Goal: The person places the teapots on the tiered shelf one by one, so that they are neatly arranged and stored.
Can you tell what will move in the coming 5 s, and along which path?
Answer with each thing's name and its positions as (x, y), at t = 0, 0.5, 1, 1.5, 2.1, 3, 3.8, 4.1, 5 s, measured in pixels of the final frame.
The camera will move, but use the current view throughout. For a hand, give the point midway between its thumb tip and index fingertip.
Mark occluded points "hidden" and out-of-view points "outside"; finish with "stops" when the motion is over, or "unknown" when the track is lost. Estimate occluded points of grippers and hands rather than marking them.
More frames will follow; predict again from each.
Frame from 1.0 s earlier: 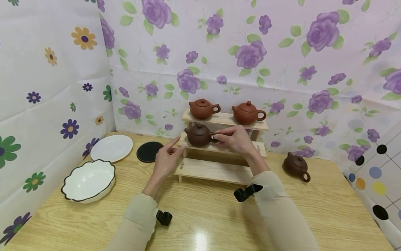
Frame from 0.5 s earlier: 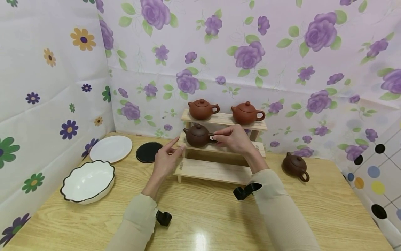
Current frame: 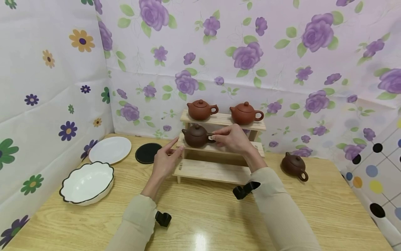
right hand: (209, 136) (213, 132) (233, 126) (261, 127) (287, 141) (304, 164) (301, 171) stops

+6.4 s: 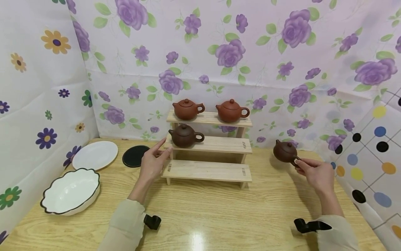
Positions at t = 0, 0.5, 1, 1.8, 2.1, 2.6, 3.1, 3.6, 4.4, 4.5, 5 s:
dark brown clay teapot: (285, 152) (284, 147) (281, 145) (274, 142) (272, 143) (268, 141) (263, 139) (257, 138) (242, 136) (240, 137) (231, 138)
right hand: (292, 159) (293, 154) (294, 151) (289, 146) (286, 146) (283, 144) (279, 142) (273, 139) (256, 135) (254, 135) (245, 137)

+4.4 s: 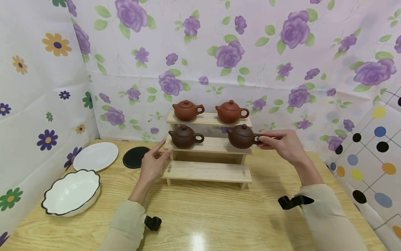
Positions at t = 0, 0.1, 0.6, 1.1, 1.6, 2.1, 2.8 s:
dark brown clay teapot: (241, 137) (239, 137) (231, 139) stops
right hand: (255, 136) (254, 136) (245, 137) stops

